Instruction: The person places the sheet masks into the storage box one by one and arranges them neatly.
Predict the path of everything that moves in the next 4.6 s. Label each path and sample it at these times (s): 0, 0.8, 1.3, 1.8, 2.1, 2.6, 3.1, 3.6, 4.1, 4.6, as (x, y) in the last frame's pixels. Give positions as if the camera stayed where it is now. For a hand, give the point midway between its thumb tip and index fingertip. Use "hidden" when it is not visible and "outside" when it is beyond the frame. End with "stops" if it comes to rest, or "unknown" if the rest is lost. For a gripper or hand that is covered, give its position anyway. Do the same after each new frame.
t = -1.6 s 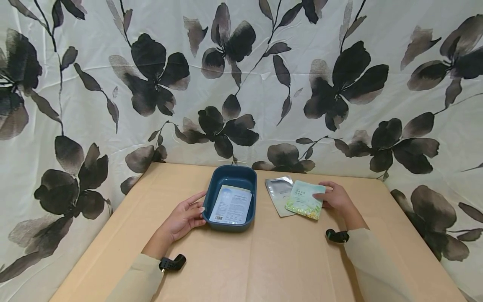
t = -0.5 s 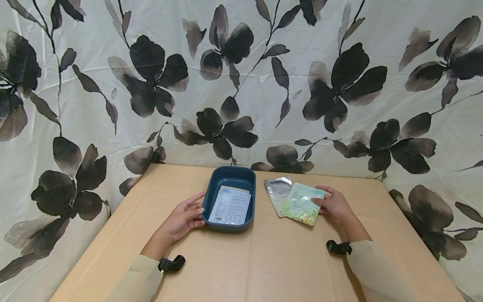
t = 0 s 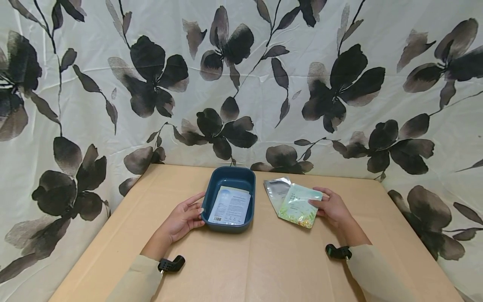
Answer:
green floral sheet mask packet: (300, 206) (295, 209) (294, 210) (292, 210) (289, 211) (285, 210) (278, 209) (268, 208) (261, 205) (254, 201)
right hand: (311, 195) (306, 198) (305, 198) (303, 199) (301, 199) (296, 197) (288, 197) (279, 194) (270, 191) (263, 187)

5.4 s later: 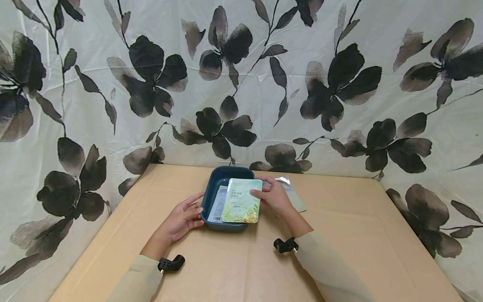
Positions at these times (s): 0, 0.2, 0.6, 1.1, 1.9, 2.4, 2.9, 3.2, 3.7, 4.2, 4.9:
green floral sheet mask packet: (242, 200) (239, 200) (235, 198) (232, 198) (231, 200) (232, 201) (229, 204) stops
right hand: (251, 185) (248, 183) (244, 182) (239, 181) (239, 185) (241, 185) (243, 186) (248, 187) (259, 188) (273, 186) (286, 180)

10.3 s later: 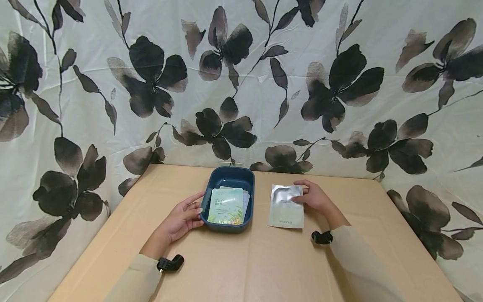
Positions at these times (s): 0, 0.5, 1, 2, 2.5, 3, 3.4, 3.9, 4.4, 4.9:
silver foil sheet mask packet: (287, 206) (286, 208) (283, 210) (282, 211) (280, 210) (275, 209) (269, 207) (258, 205) (248, 202) (240, 200)
right hand: (292, 192) (292, 195) (293, 196) (292, 197) (290, 195) (285, 194) (279, 191) (268, 189) (258, 186) (249, 183)

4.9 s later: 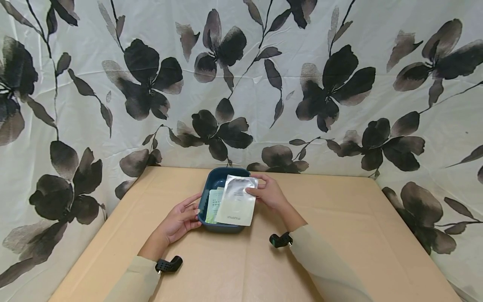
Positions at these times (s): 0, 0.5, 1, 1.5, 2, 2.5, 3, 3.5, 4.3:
silver foil sheet mask packet: (237, 200) (233, 199) (231, 198) (229, 200) (228, 201) stops
left hand: (198, 204) (198, 204) (198, 204) (198, 204) (198, 204) (198, 203) (198, 203) (197, 203) (173, 180)
right hand: (246, 183) (241, 181) (238, 179) (236, 182) (237, 184) (238, 184) (239, 184) (248, 185) (301, 181)

